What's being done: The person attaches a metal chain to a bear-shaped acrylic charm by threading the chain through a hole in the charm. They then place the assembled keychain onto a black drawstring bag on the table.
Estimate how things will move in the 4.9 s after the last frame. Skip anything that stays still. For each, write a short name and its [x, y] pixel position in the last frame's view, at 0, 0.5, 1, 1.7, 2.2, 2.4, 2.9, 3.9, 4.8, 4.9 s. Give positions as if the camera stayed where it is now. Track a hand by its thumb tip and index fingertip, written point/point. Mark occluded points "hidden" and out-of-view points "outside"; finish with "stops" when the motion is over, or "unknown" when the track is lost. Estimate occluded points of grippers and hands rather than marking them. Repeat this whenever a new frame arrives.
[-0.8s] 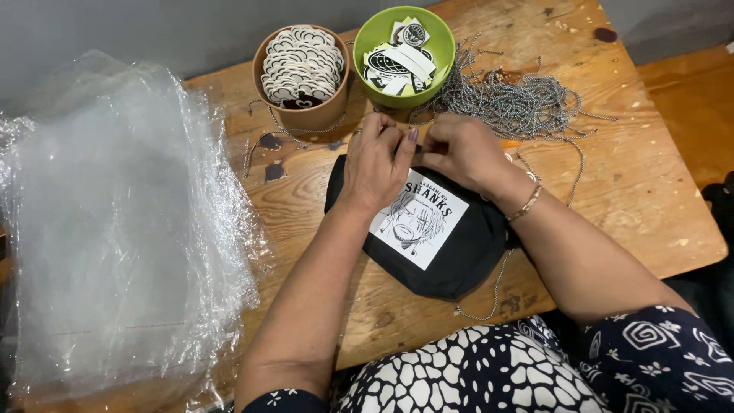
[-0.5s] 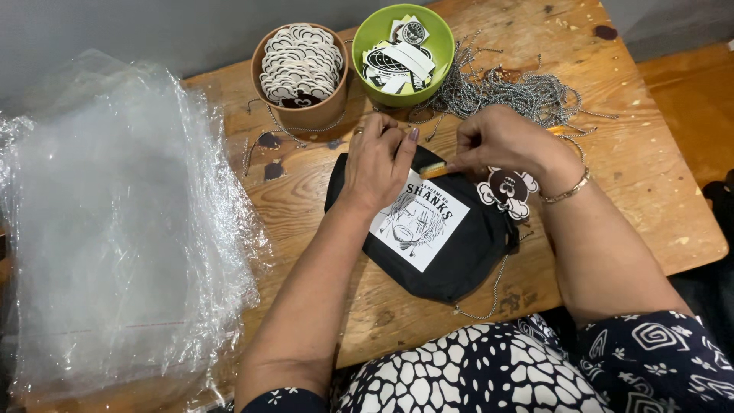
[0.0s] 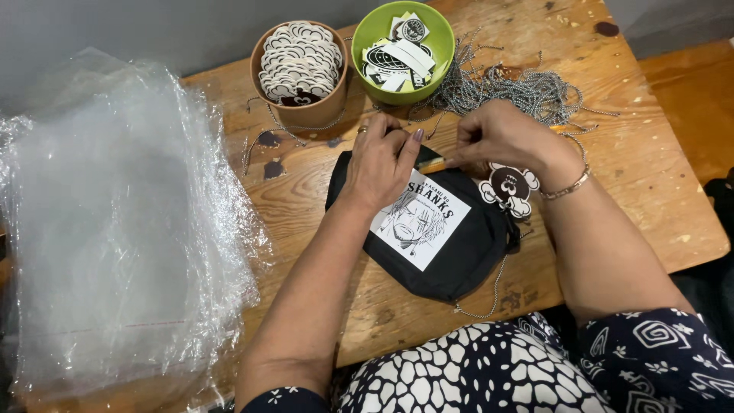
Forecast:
thin orange pencil-like tool: [490, 149] [488, 151] [472, 156] [459, 160] [463, 159] [457, 161] [444, 165] hidden [456, 160] [450, 164]
right hand: [452, 163]/[465, 158] [449, 164]/[459, 159] [434, 167]/[447, 162] [429, 170]/[431, 167] [431, 170]/[434, 165] [419, 167]/[421, 164] [419, 166]/[422, 160] [422, 161]/[422, 156] [432, 161]/[434, 156] [424, 163]/[428, 157]

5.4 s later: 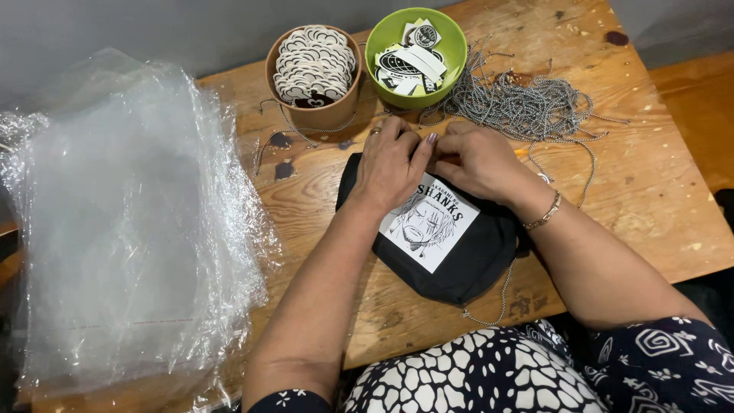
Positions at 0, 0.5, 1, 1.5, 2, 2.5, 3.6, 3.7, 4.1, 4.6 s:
thin orange pencil-like tool: [459, 169] [458, 169] [473, 161] [474, 161] [465, 165] [463, 168] [488, 156] [484, 157] [462, 166] [457, 169]
right hand: [432, 167]/[437, 162] [433, 169]/[439, 160] [444, 164]/[445, 161] [442, 167]/[447, 163] [439, 160]/[440, 156] [437, 168]/[440, 163] [451, 164]/[460, 158] [450, 163]/[458, 159] [436, 167]/[438, 165] [434, 168]/[436, 162]

